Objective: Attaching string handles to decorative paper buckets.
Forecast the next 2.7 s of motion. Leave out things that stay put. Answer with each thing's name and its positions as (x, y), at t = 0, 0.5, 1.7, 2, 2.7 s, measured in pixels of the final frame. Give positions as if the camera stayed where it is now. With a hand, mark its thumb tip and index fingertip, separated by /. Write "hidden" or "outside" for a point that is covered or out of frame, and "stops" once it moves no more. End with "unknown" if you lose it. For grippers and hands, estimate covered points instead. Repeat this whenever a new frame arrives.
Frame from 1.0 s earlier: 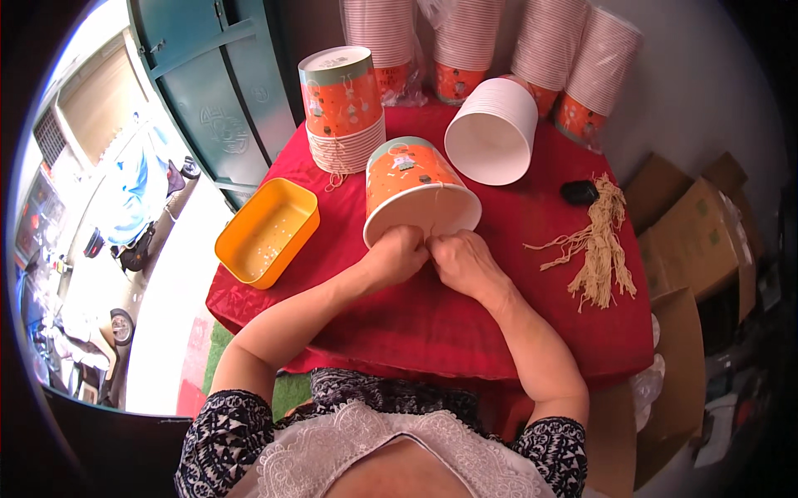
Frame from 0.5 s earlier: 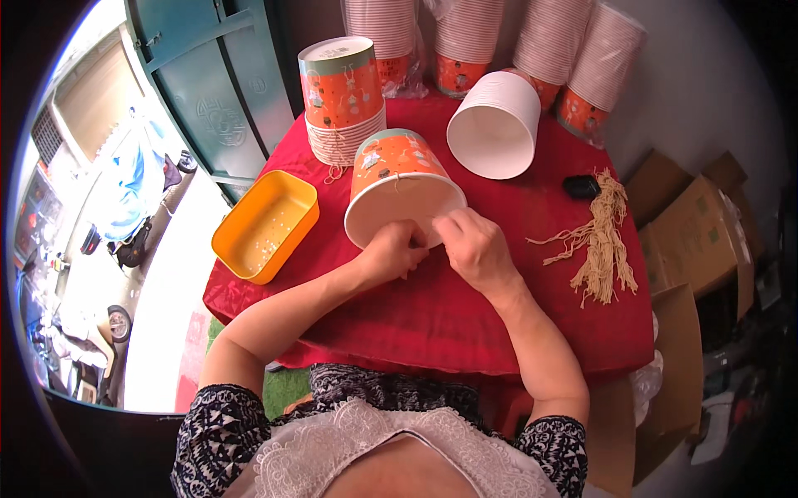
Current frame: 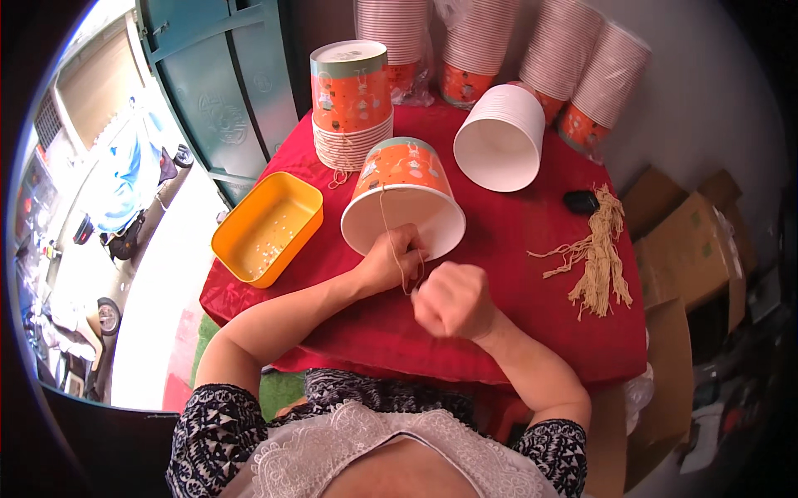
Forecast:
right hand: (417, 293)/(431, 297) (435, 249)/(437, 242) (432, 256)/(434, 255) (433, 253)/(435, 250) (435, 246)/(432, 237)

